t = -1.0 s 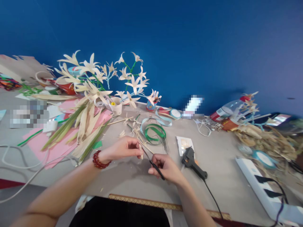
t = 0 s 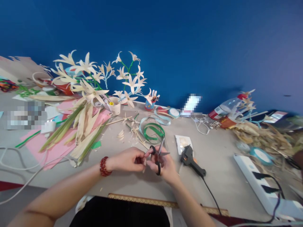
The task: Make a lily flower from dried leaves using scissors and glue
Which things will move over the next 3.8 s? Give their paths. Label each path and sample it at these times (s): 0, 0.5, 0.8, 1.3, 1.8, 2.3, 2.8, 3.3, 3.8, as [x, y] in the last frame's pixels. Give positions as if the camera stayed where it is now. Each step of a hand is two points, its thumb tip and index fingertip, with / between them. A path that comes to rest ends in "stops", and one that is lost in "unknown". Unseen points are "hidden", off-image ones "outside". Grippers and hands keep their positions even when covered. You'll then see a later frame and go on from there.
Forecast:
black-handled scissors: [158, 157] [158, 154] [161, 152] [159, 151] [149, 157] [149, 157] [150, 158] [148, 157] [148, 157]
small pale dried-leaf petal: [144, 163] [147, 157] [148, 155] [146, 149] [138, 142] stops
left hand: [144, 168]/[143, 169] [145, 156]/[144, 158] [148, 156]/[146, 157] [148, 150]/[145, 152] [142, 143]/[140, 145] [142, 142]/[140, 144] stops
right hand: [147, 162]/[150, 154] [148, 160]/[153, 154] [149, 157]/[155, 152] [150, 156]/[154, 154] [145, 164]/[150, 162] [145, 164]/[151, 163] [145, 165]/[153, 165] [146, 163]/[149, 163] [144, 161]/[148, 163]

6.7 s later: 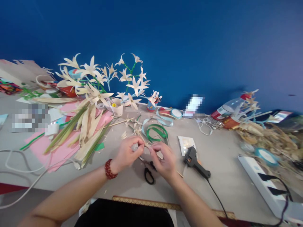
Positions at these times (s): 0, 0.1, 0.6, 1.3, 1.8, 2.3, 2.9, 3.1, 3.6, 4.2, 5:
left hand: [143, 144]/[143, 148] [140, 140]/[141, 144] [142, 143]/[142, 148] [146, 149]/[146, 153] [145, 147]/[145, 152] [144, 147]/[144, 152] [144, 146]/[142, 151] [143, 146]/[142, 151] [143, 147]/[141, 153] [147, 150]/[145, 150] [146, 151]/[144, 154]
right hand: [153, 150]/[152, 152] [156, 149]/[155, 151] [157, 148]/[156, 150] [150, 148]/[149, 150] [150, 148]/[149, 146] [154, 145]/[152, 145] [151, 146]/[150, 147] [156, 144]/[155, 146] [149, 150]/[146, 149] [149, 147]/[151, 151] [152, 147]/[153, 152]

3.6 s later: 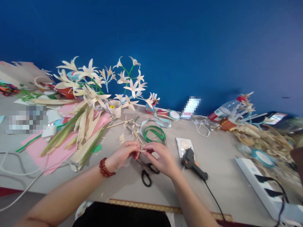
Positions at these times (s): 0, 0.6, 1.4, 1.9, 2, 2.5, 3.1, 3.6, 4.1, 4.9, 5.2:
small pale dried-leaf petal: [143, 151] [144, 152] [145, 153] [144, 151] [145, 151] [146, 150] [148, 154] [148, 154] [148, 153] [148, 158] [147, 157]
left hand: [140, 148]/[138, 154] [144, 151]/[142, 152] [143, 153]/[141, 155] [145, 151]/[144, 152] [145, 152]/[144, 153] [143, 149]/[143, 151] [144, 153]/[143, 156] [145, 154]/[143, 157] [144, 152]/[142, 156] [145, 156]/[142, 160] [143, 156]/[140, 160]
right hand: [146, 151]/[143, 151] [146, 149]/[148, 152] [149, 148]/[150, 153] [148, 148]/[149, 152] [148, 148]/[150, 152] [150, 148]/[151, 151] [150, 154]/[151, 156] [147, 155]/[149, 158] [147, 155]/[149, 158] [149, 158]/[150, 159] [158, 154]/[157, 156]

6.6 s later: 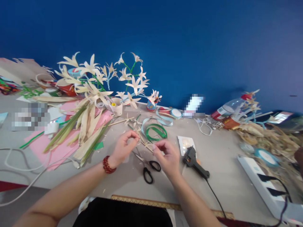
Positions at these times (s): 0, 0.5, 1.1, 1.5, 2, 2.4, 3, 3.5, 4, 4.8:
left hand: [139, 140]/[140, 141] [142, 146]/[142, 151] [140, 145]/[140, 150] [144, 148]/[144, 152] [142, 148]/[140, 152] [143, 148]/[142, 153] [144, 148]/[141, 153] [139, 145]/[146, 142] [139, 141]/[144, 136] [138, 138]/[136, 142]
right hand: [154, 146]/[154, 148] [150, 149]/[149, 151] [155, 146]/[154, 149] [148, 149]/[147, 148] [152, 145]/[152, 148] [148, 148]/[147, 149] [152, 145]/[150, 147] [150, 146]/[151, 149] [150, 148]/[151, 149] [152, 150]/[154, 151]

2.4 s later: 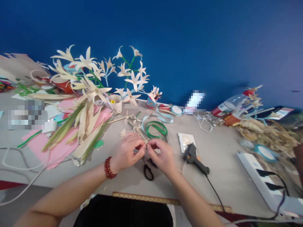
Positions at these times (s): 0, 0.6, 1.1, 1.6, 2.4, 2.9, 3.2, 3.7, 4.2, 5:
small pale dried-leaf petal: [146, 144] [148, 143] [148, 143] [147, 142] [149, 147] [148, 148] [147, 151] [149, 148] [149, 147] [146, 152]
left hand: [144, 146]/[143, 151] [145, 146]/[142, 152] [140, 143]/[147, 141] [140, 139]/[145, 134] [139, 136]/[137, 140] [143, 151]/[148, 151] [144, 153]/[148, 153] [144, 150]/[149, 146] [134, 136]/[140, 133] [144, 149]/[147, 149]
right hand: [149, 146]/[148, 148] [153, 144]/[151, 145] [151, 144]/[152, 148] [151, 146]/[152, 148] [153, 149]/[156, 150] [149, 148]/[151, 151] [148, 151]/[151, 153] [150, 147]/[153, 151] [152, 149]/[154, 152] [150, 152]/[145, 150]

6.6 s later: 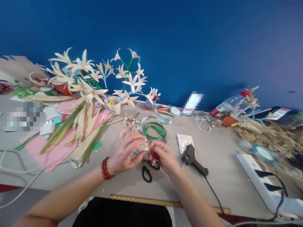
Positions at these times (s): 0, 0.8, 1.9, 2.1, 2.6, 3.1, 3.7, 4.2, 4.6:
small pale dried-leaf petal: [143, 148] [146, 149] [146, 147] [140, 133] [126, 131] [121, 135] stops
long dried leaf with green edge: [89, 144] [89, 144] [89, 144] [89, 144] [89, 144] [89, 144] [89, 144] [89, 144] [87, 152]
left hand: [143, 151]/[148, 145] [144, 147]/[143, 147] [143, 145]/[142, 147] [136, 134]/[136, 136] [123, 131]/[123, 131] [118, 133]/[119, 134] [86, 128]/[92, 122] [96, 141]/[92, 143] [94, 141]/[90, 146]
right hand: [149, 146]/[150, 151] [148, 146]/[149, 149] [151, 143]/[152, 146] [153, 141]/[155, 143] [147, 142]/[150, 145] [155, 137]/[156, 141] [171, 131]/[170, 129] [162, 134]/[160, 133] [154, 139]/[153, 139]

